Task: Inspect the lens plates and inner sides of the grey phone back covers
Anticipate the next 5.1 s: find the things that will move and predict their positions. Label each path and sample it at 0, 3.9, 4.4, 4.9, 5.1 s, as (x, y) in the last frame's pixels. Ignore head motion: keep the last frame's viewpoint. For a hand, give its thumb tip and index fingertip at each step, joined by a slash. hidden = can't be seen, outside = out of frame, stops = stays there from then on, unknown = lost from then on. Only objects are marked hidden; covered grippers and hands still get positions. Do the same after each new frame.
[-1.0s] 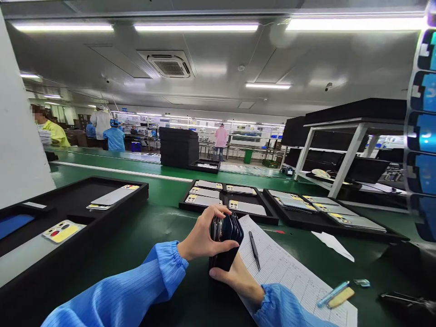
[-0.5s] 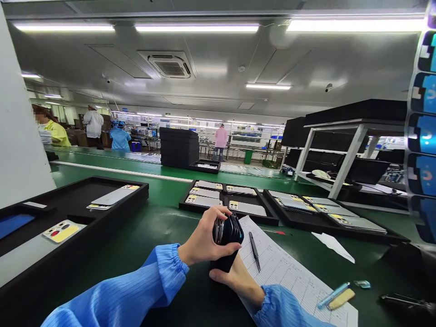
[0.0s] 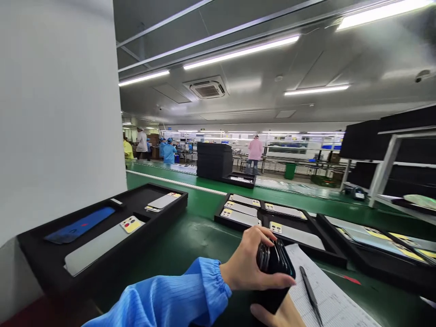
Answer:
stack of grey phone back covers: (274, 275) hidden (267, 265) (275, 268) (265, 261)

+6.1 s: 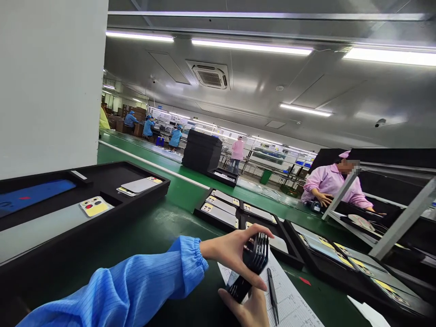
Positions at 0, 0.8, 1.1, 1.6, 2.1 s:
stack of grey phone back covers: (249, 267) (242, 261) (240, 245) (249, 236) (253, 239)
left hand: (266, 304)/(275, 242) (248, 282)/(252, 251) (252, 236)/(250, 234) (260, 234)/(250, 218) (271, 260)/(255, 219)
right hand: (224, 287)/(234, 263) (221, 289)/(237, 254) (233, 271)/(245, 246) (272, 243)/(257, 236) (263, 234)/(262, 241)

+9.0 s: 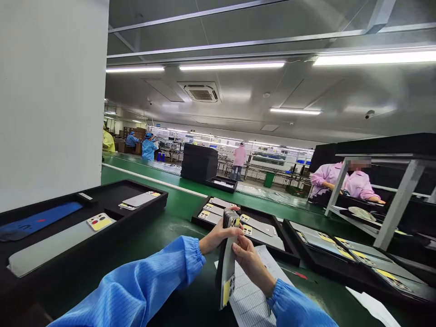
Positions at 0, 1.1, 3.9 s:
stack of grey phone back covers: (228, 259) (226, 245) (216, 265)
left hand: (240, 233)/(240, 210) (228, 215)/(230, 209) (237, 236)/(241, 246)
right hand: (234, 244)/(228, 230) (221, 255)/(227, 234) (235, 254)/(222, 233)

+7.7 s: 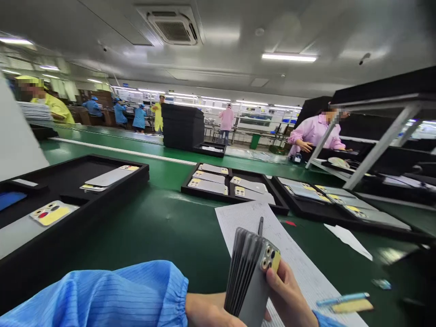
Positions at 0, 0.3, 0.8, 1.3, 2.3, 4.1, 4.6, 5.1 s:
stack of grey phone back covers: (251, 277) (249, 285) (247, 286) (248, 286) (243, 281) (253, 269) (255, 291) (245, 283)
right hand: (263, 267)/(252, 260) (264, 274)/(251, 258) (257, 281)/(242, 250) (254, 307)/(243, 263) (249, 273)/(241, 266) (252, 285)/(237, 266) (247, 279)/(238, 266) (240, 280)/(237, 254)

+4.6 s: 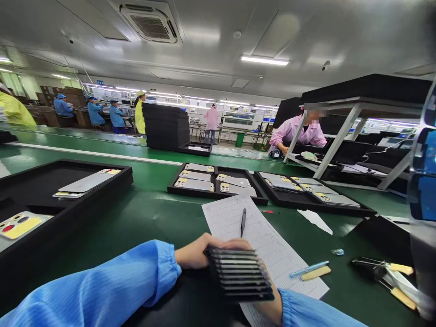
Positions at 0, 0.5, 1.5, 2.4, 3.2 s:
stack of grey phone back covers: (238, 272) (230, 267) (228, 274) (222, 265) (222, 261)
left hand: (231, 258)/(240, 255) (225, 251)/(232, 251) (224, 258)/(236, 244) (214, 240)/(227, 233) (213, 239)/(227, 231)
right hand: (232, 263)/(224, 252) (226, 265)/(223, 243) (227, 267)/(221, 246) (309, 277)/(304, 275) (295, 271)/(292, 262)

